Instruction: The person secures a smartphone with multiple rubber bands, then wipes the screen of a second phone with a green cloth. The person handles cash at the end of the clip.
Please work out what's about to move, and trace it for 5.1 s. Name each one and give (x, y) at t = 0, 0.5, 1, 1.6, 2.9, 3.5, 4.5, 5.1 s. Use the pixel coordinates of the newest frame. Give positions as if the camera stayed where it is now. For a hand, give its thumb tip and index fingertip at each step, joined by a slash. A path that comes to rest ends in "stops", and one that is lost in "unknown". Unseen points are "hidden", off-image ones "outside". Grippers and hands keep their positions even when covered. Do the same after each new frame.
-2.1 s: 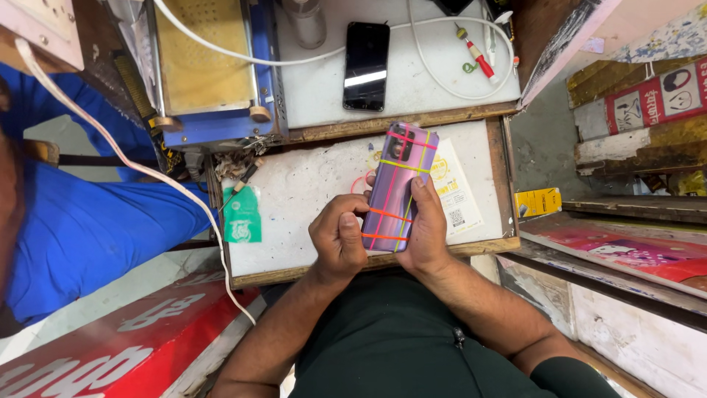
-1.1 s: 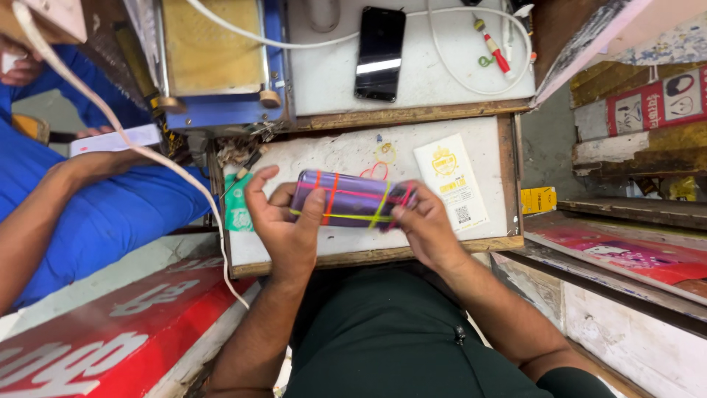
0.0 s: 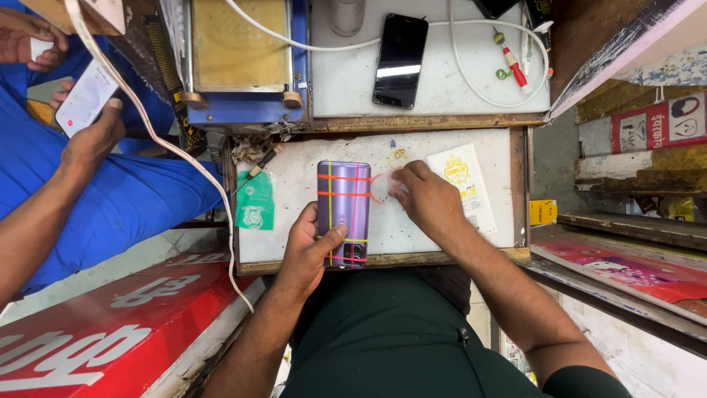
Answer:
purple smartphone wrapped in rubber bands: (344, 214) (379, 225) (396, 275) (393, 232) (403, 216) (402, 206) (384, 200) (386, 190)
pink rubber band: (394, 186) (416, 210) (441, 239) (400, 226) (401, 223) (402, 209) (388, 203) (382, 203)
left hand: (343, 226)/(340, 207) (368, 237)/(376, 214) (385, 283)/(391, 265) (378, 239)/(386, 229) (395, 233)/(391, 210) (393, 223)/(368, 199) (371, 206)/(380, 200) (404, 229)/(369, 166)
right hand: (393, 189)/(398, 183) (393, 219)/(383, 223) (447, 259)/(440, 254) (441, 260)/(415, 208) (431, 226)/(430, 221) (443, 217)/(438, 210) (407, 206)/(390, 191) (409, 208)/(400, 202)

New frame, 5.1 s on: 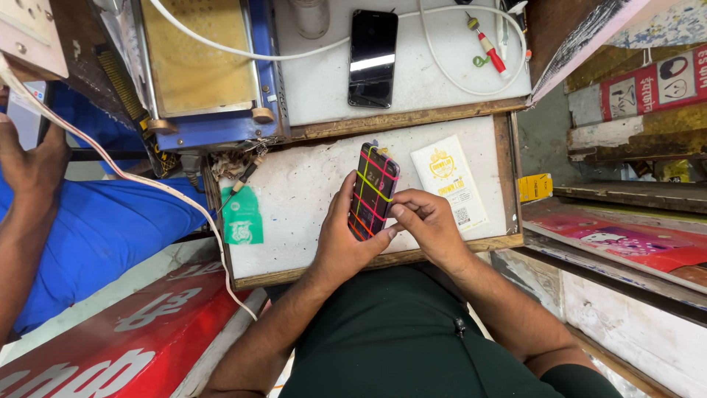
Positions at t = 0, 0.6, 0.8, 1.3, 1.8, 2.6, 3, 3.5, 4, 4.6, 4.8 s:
purple smartphone wrapped in rubber bands: (372, 193) (394, 196) (393, 201) (384, 200) (380, 198) (372, 190) (286, 205) (279, 210) (278, 211) (286, 212) (286, 212)
black-screen phone with silver back: (372, 59) (372, 59) (372, 59) (372, 59) (372, 59) (372, 59) (372, 59) (378, 61) (405, 113) (383, 218) (383, 218)
green plastic card: (242, 216) (242, 216) (242, 216) (242, 216) (242, 216) (242, 216) (242, 216) (242, 216) (242, 216) (244, 202) (243, 200)
pink rubber band: (369, 208) (395, 200) (393, 208) (385, 208) (379, 206) (370, 200) (285, 208) (280, 214) stops
left hand: (393, 232)/(352, 172) (364, 213)/(362, 191) (367, 217)/(367, 206) (366, 214)/(352, 186) (395, 234)/(351, 178) (383, 237)/(351, 191) (296, 238)/(262, 200) (292, 238)/(263, 210) (291, 243)/(284, 229) (256, 214)/(230, 207) (260, 211)/(226, 207)
right hand: (398, 209)/(388, 203) (422, 185)/(395, 180) (420, 189)/(394, 185) (413, 197)/(387, 186) (407, 197)/(379, 195) (409, 187)/(370, 191) (387, 134)/(387, 105) (356, 97)/(374, 48) (397, 157)/(421, 86) (389, 248)/(383, 205) (391, 239)/(387, 202)

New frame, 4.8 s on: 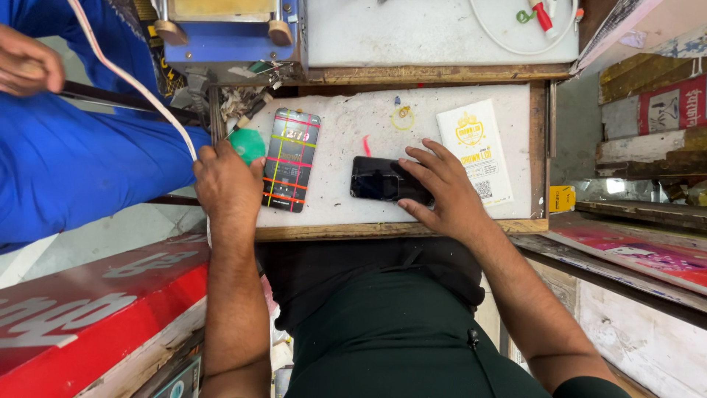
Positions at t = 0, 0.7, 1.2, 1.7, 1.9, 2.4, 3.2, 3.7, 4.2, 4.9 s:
black-screen phone with silver back: (394, 180) (392, 181) (392, 182) (390, 183) (391, 183) (389, 184) (391, 182) (389, 187) (390, 187) (403, 164)
green plastic card: (246, 147) (339, 200) (341, 154) (344, 153) (345, 152) (354, 148) (353, 149) (353, 144) (345, 155) (368, 124)
left hand: (263, 161)/(228, 151) (330, 204)/(320, 200) (352, 160)/(347, 155) (350, 163)/(343, 162) (350, 164)/(343, 163) (350, 164)/(345, 158) (355, 164)/(347, 157) (358, 161)/(349, 154) (351, 164)/(349, 151) (374, 138)/(373, 135)
right hand: (400, 205)/(400, 160) (389, 208)/(384, 163) (390, 206)/(395, 179) (390, 209)/(394, 184) (390, 210)/(396, 185) (391, 210)/(396, 189) (389, 207)/(402, 183) (390, 211)/(396, 181) (389, 214)/(390, 161) (439, 132)/(403, 132)

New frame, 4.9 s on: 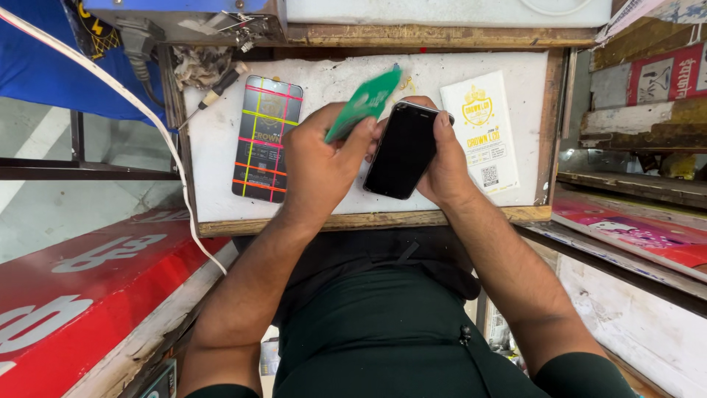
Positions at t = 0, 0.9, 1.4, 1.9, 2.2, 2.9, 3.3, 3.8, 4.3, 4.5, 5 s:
green plastic card: (365, 104) (375, 93) (289, 136) (353, 157) (349, 151) (377, 127) (378, 128) (403, 120) (396, 120) (398, 123) (385, 126)
left hand: (371, 121)/(369, 116) (375, 110)/(375, 106) (277, 144)/(269, 137) (352, 156)/(342, 151) (360, 140)/(367, 120) (386, 122)/(389, 103) (391, 120)/(392, 105) (410, 117)/(416, 106) (404, 125)/(410, 91) (402, 112)/(404, 92) (397, 131)/(390, 100)
right hand: (447, 114)/(402, 110) (459, 102)/(385, 108) (466, 97)/(395, 104) (451, 108)/(379, 118) (451, 99)/(381, 108) (438, 98)/(377, 109) (437, 99)/(377, 112) (422, 101)/(375, 121) (424, 91)/(378, 115) (426, 92)/(380, 113) (427, 93)/(380, 123)

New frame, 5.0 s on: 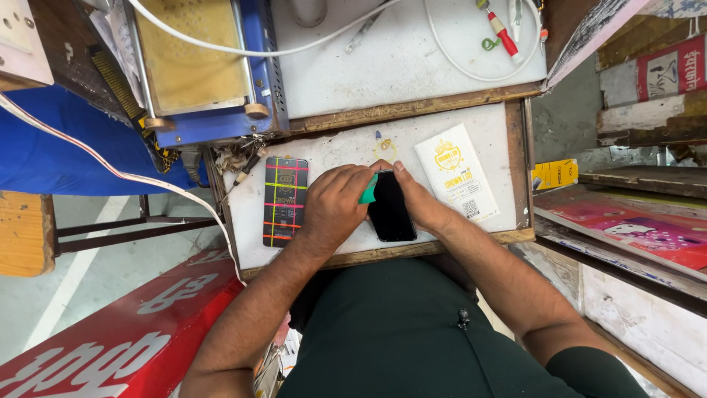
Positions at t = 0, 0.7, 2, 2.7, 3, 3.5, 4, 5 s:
black-screen phone with silver back: (390, 206) (391, 207) (393, 209) (393, 210) (395, 211) (395, 204) (374, 208) (198, 30)
green plastic card: (369, 189) (370, 188) (369, 193) (371, 194) (376, 194) (352, 173) (364, 194) (364, 194)
left hand: (380, 190)/(369, 170) (380, 183)/(375, 169) (374, 189)/(374, 173) (383, 191)/(376, 175) (383, 188)/(381, 173) (367, 169)/(357, 145) (337, 216)/(367, 187) (245, 60)/(191, 33)
right hand: (397, 161)/(367, 184) (397, 163)/(370, 185) (400, 164)/(368, 188) (401, 166)/(371, 188) (401, 168)/(371, 187) (419, 158)/(372, 171) (414, 171)/(373, 148) (380, 214)/(373, 199)

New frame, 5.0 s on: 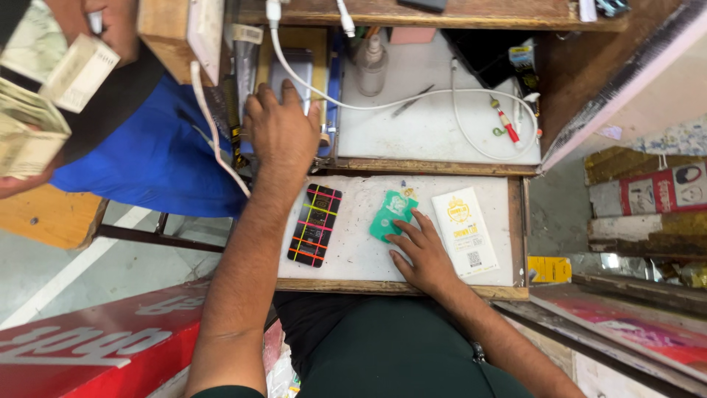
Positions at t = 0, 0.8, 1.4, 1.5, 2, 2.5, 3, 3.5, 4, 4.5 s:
bunch of banknotes: (80, 73) (80, 73) (80, 73) (80, 73) (275, 258) (374, 274) (384, 254) (389, 247) (391, 234) (392, 240)
left hand: (316, 106)/(284, 81) (318, 241)/(302, 204) (241, 285)/(254, 216) (216, 294)/(257, 225) (283, 255)/(293, 246) (373, 271)/(383, 265) (379, 259)/(364, 216) (354, 241)/(360, 215) (364, 232)/(351, 204) (367, 229)/(364, 211)
right hand: (391, 251)/(387, 236) (409, 253)/(402, 246) outside outside (379, 278)/(370, 264) (383, 265)/(375, 229) (386, 249)/(394, 242) (405, 239)/(415, 237) (419, 230)/(428, 230) (411, 240)/(407, 238)

